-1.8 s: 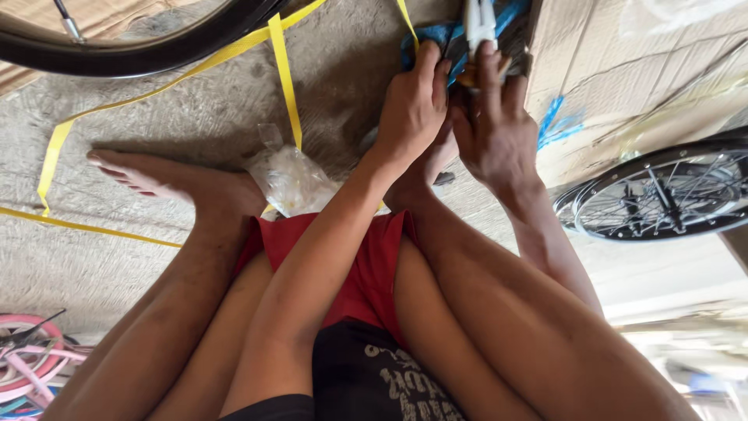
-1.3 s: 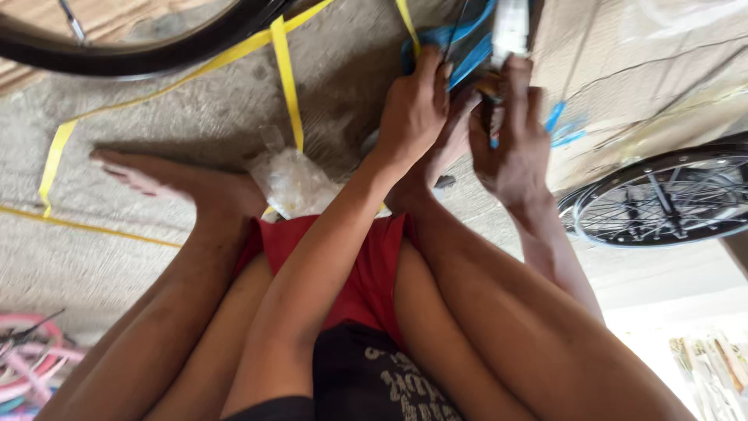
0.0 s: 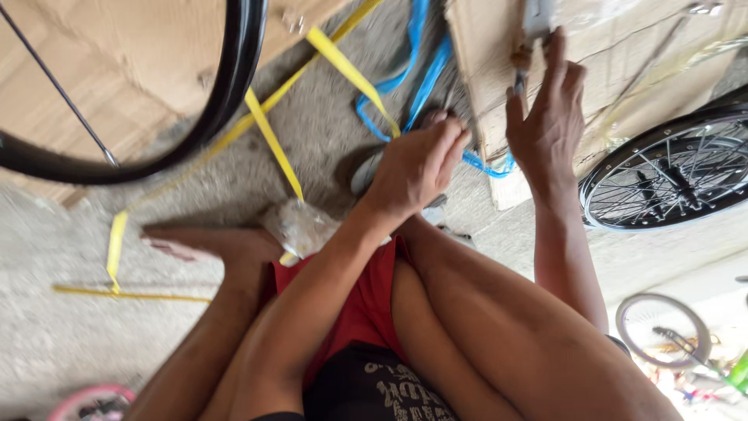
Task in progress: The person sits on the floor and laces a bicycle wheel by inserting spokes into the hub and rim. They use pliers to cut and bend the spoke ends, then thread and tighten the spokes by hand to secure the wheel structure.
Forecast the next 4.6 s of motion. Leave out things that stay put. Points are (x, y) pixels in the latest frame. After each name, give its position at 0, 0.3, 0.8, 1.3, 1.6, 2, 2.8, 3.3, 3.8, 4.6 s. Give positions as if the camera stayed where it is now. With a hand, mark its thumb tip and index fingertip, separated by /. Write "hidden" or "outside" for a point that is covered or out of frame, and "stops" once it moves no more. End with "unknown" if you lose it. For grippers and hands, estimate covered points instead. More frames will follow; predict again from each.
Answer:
black spoke with hooked end: hidden (511, 147) (543, 175) (561, 226) (563, 246) (575, 246) (568, 249) (562, 245) (565, 241) (543, 231)
left hand: (463, 140)/(457, 132) (484, 162)/(482, 147) (502, 184)/(497, 172) (522, 198)/(515, 170) (547, 196)/(563, 165) (550, 192)/(567, 165) (532, 185)/(542, 161) (526, 188)/(525, 180) (536, 199)/(541, 179) outside
right hand: (519, 87)/(568, 39) (560, 113)/(556, 84) (564, 186)/(548, 168) (574, 197)/(561, 194) (564, 208)/(556, 202) (559, 207)/(554, 210) (555, 200)/(548, 207) (555, 202)/(542, 203) (566, 205)/(540, 216) (565, 216)/(542, 222)

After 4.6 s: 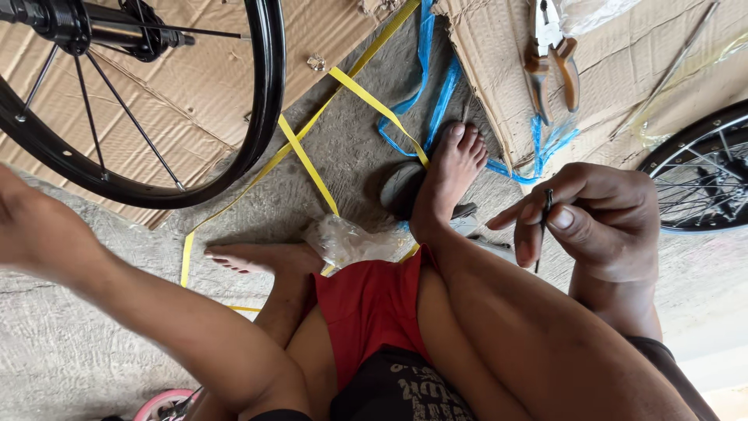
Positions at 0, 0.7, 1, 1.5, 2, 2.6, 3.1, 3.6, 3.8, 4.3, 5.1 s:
orange-handled pliers: (550, 56) (550, 56) (557, 62) (458, 118) (458, 112) (516, 144) (516, 152) (525, 152) (492, 130) (463, 113) (563, 50)
black spoke with hooked end: (543, 230) (427, 101) (408, 97) (410, 101) (413, 95) (415, 100) (418, 99) (419, 99) (419, 96) (419, 98) hidden
left hand: outside/(24, 182) (418, 132)/(425, 137) (399, 128)/(402, 130) (404, 127)/(403, 123) (407, 127)/(403, 122) (410, 132)/(406, 124) (411, 134)/(407, 125) (411, 131)/(408, 125) (410, 129)/(406, 125) (411, 129)/(407, 127) (417, 134)/(415, 131)
right hand: (560, 215)/(545, 222) (511, 85)/(566, 38) (543, 100)/(595, 58) (482, 156)/(488, 115) (476, 153)/(475, 114) (491, 188)/(510, 140) (481, 184)/(503, 144) (490, 196)/(523, 146) (470, 171)/(496, 117) (460, 167)/(478, 115) (530, 100)/(567, 51)

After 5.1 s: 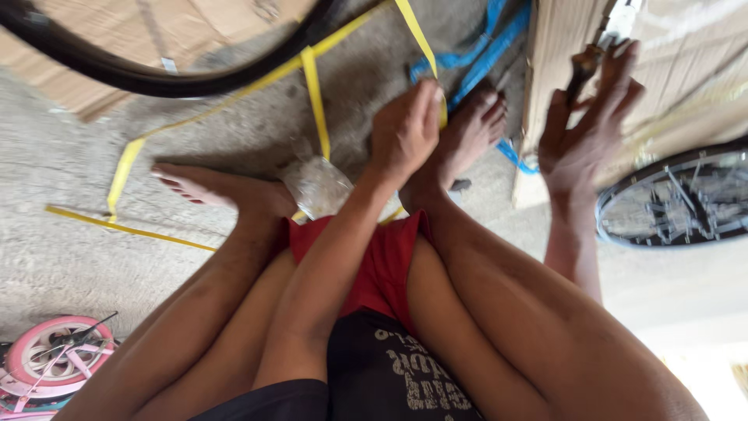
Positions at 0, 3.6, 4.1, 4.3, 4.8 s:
orange-handled pliers: (608, 47) (484, 71) stops
left hand: (441, 92)/(439, 89) outside outside outside outside

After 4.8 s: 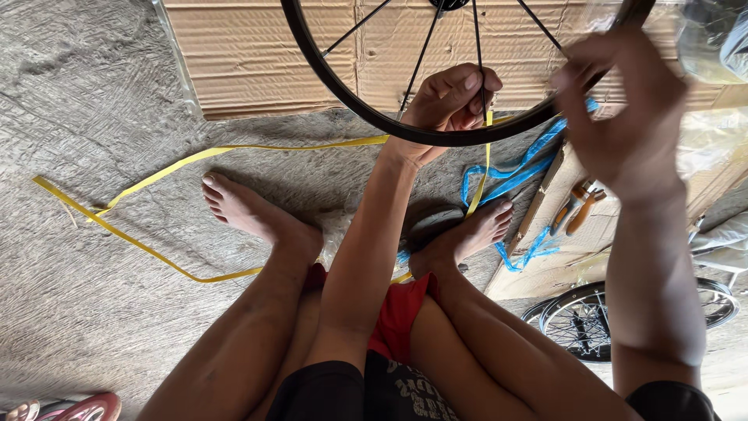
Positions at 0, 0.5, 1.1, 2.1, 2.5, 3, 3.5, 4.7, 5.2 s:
black spoke with hooked end: (479, 51) (474, 48) (474, 69) hidden hidden hidden hidden hidden hidden
partly laced black bicycle wheel: (451, 29) (451, 29) (452, 27) (433, 17) (415, 11) outside outside outside outside
left hand: (474, 80)/(494, 89) (463, 81)/(483, 87) (433, 180)/(422, 172) (436, 149)/(481, 61) (446, 102)/(465, 82) (450, 100)/(450, 89) (509, 125)/(485, 93) (474, 126)/(491, 82) (484, 125)/(505, 77)
right hand: (554, 74)/(557, 58) (477, 145)/(475, 113) (487, 142)/(479, 113) (586, 124)/(600, 116) (486, 138)/(484, 118) (499, 114)/(463, 106) (551, 40)/(500, 52) (488, 204)/(486, 206) (539, 119)/(556, 119)

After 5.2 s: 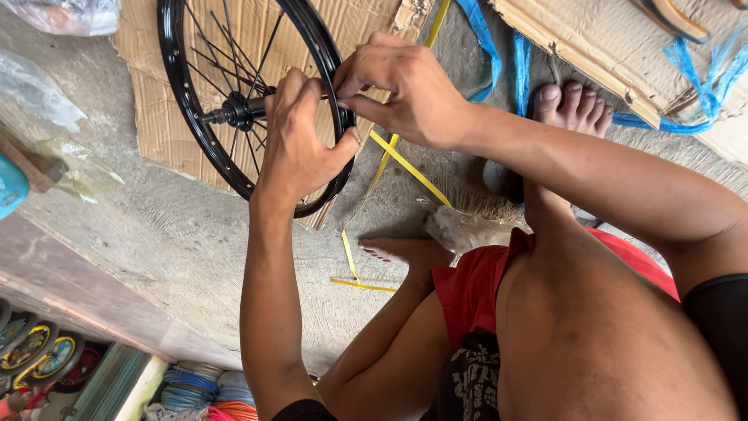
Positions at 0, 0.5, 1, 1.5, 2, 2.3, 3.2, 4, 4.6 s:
partly laced black bicycle wheel: (255, 103) (252, 104) (249, 100) (246, 107) (262, 103) (263, 108) (252, 107) (250, 52) (253, 66)
left hand: (353, 132)/(329, 94) (352, 122)/(320, 77) (325, 87)/(324, 75) (325, 90)/(325, 77) (355, 95)/(352, 80) (355, 97)/(351, 77) (341, 99)/(333, 80) (340, 60)/(340, 47) (338, 66)/(339, 50)
right hand: (347, 107)/(349, 97) (351, 99)/(341, 93) (345, 97)/(343, 79) (349, 99)/(346, 81) (375, 92)/(372, 79) (370, 93)/(369, 82) (375, 87)/(366, 80) (349, 86)/(346, 69) (351, 86)/(347, 70)

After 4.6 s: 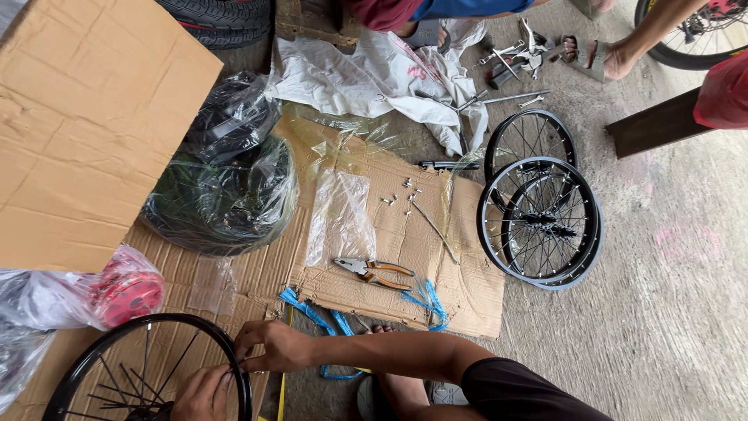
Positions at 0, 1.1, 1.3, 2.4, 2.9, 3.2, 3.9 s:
partly laced black bicycle wheel: (150, 395) (146, 408) (145, 409) (147, 419) stops

